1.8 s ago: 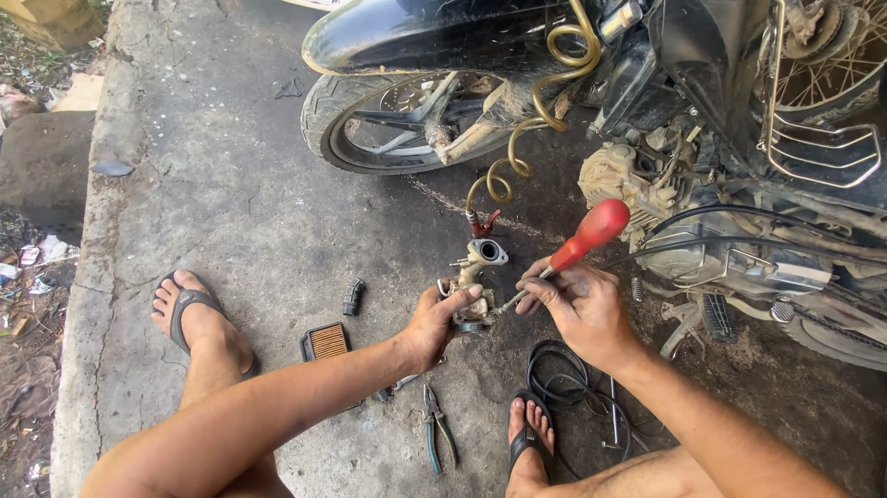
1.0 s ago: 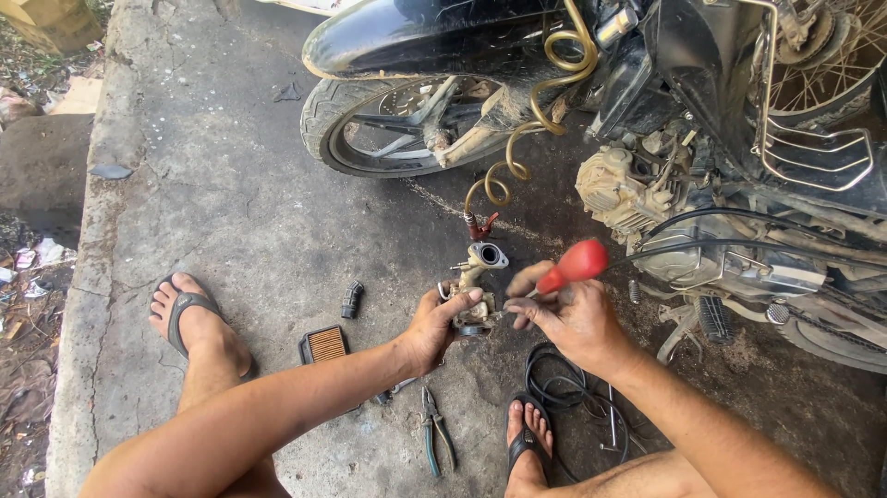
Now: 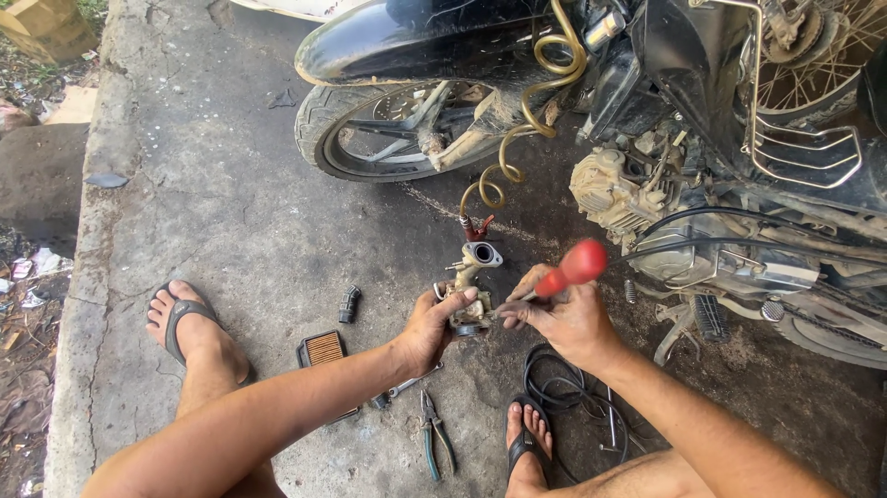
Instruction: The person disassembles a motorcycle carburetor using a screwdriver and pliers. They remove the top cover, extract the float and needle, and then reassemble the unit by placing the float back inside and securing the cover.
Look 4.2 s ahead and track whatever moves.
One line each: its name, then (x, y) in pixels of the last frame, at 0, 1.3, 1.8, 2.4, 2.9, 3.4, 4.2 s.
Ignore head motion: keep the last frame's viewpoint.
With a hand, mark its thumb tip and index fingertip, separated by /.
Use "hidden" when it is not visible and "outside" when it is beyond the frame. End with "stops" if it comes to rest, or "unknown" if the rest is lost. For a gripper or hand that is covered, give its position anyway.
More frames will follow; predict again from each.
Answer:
red-handled screwdriver: (550, 284) (533, 275) (543, 288) (563, 264) (545, 297) (545, 301) (528, 296)
left hand: (470, 289)/(473, 287) (474, 291)/(479, 294) (474, 293)/(474, 287) (480, 311)/(470, 283) (490, 324)/(484, 292) stops
right hand: (511, 305)/(511, 298) (509, 307)/(511, 298) (507, 309)/(514, 303) (521, 298)/(517, 292) (504, 313)/(500, 305) (503, 314)/(498, 306) (491, 313)/(487, 301)

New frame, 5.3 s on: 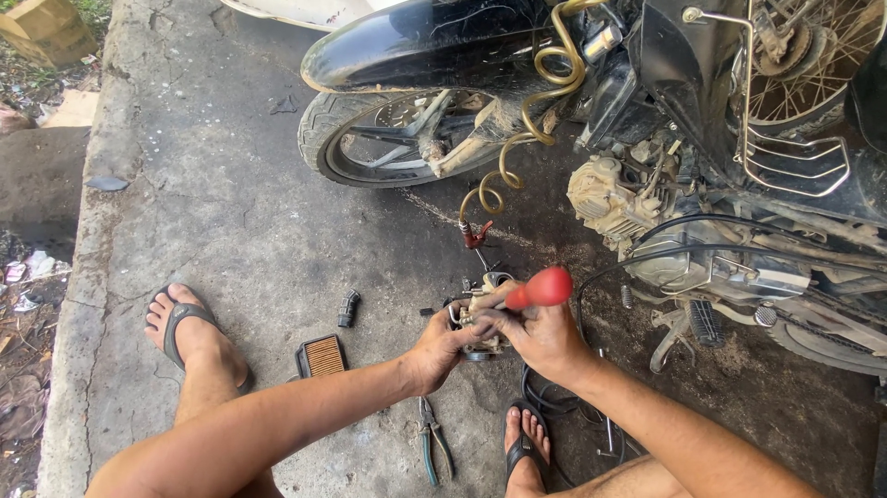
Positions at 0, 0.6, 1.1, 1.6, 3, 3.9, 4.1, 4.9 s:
metal carburetor: (480, 307) (480, 310) (479, 309) (476, 312) (479, 300) (406, 316) (401, 309) (377, 303)
red-handled screwdriver: (520, 297) (515, 299) (519, 299) (498, 297) (540, 286) (452, 347) (449, 348) (418, 382)
left hand: (485, 319)/(485, 305) (488, 327)/(487, 308) (488, 326)/(482, 304) (490, 332)/(482, 304) (484, 311)/(484, 288) (370, 307)/(395, 299) (364, 304)/(389, 290) (332, 306)/(365, 281)
right hand: (485, 321)/(485, 310) (485, 317)/(482, 303) (488, 316)/(490, 306) (486, 319)/(485, 306) (509, 300)/(514, 284) (479, 381)/(464, 347) (483, 389)/(460, 346) (438, 419)/(426, 377)

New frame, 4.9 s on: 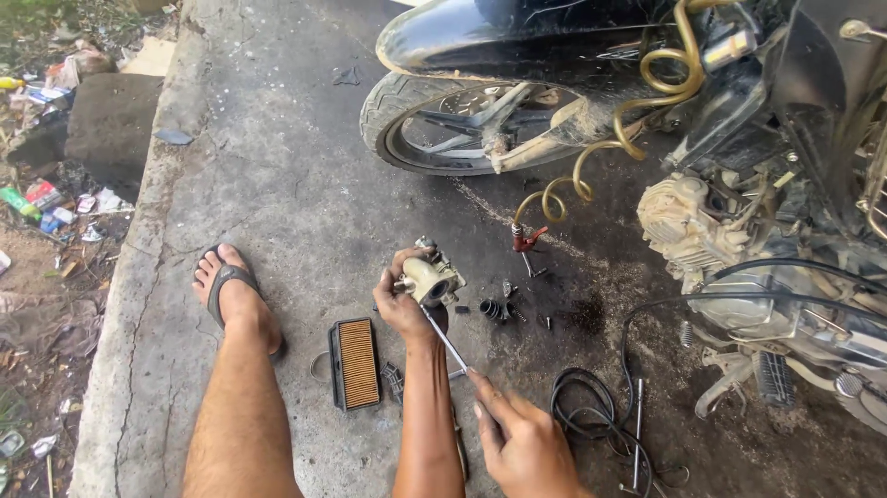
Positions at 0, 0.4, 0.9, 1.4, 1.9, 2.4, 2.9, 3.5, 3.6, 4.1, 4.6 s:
red-handled screwdriver: (463, 367) (457, 375) (463, 374) (501, 357) (499, 355) (510, 352) (514, 360) (499, 350) (498, 352) (500, 364) (500, 358)
right hand: (479, 409)/(473, 364) (465, 399)/(463, 361) (469, 398)/(466, 372) (507, 383)/(505, 342) (508, 386)/(501, 342) (518, 383)/(512, 334) (521, 375)/(513, 360) (507, 386)/(512, 356) (504, 387)/(505, 365) (505, 385)/(500, 368) (507, 376)/(500, 361)

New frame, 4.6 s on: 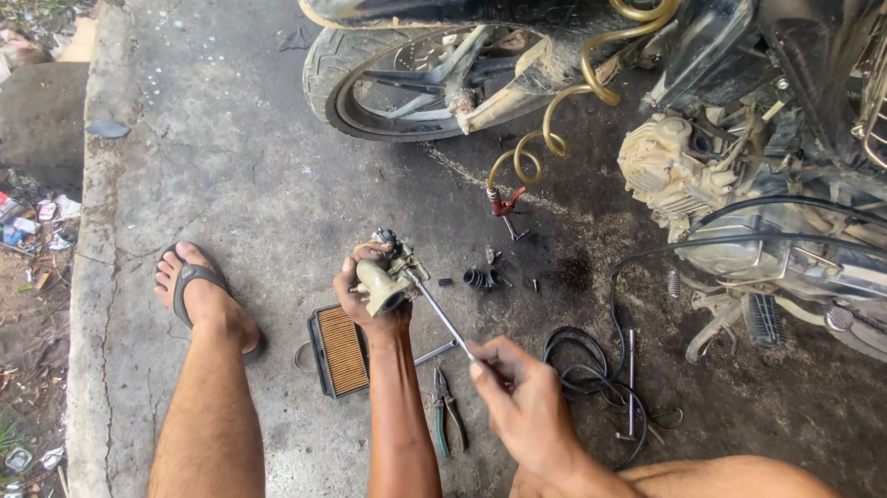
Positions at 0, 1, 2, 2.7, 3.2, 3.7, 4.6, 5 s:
metal carburetor: (385, 274) (399, 251) (389, 268) (376, 275) (365, 278) (384, 278) (529, 289) (527, 295)
red-handled screwdriver: (466, 349) (466, 361) (453, 364) (455, 362) (421, 373) (451, 389) (584, 294) (570, 278)
left hand: (342, 265)/(371, 260) (180, 249)/(177, 256) (184, 250)/(177, 257) (180, 255)/(174, 261) (185, 248)/(173, 256) (183, 258)/(177, 267) (456, 288)/(503, 201) (504, 235)/(536, 253)
right hand: (474, 366)/(466, 351) (477, 385)/(474, 358) (470, 383)/(462, 367) (465, 381)/(455, 355) (438, 421)/(426, 378) (450, 411)/(447, 377) (568, 283)/(559, 287) (545, 297)/(561, 277)

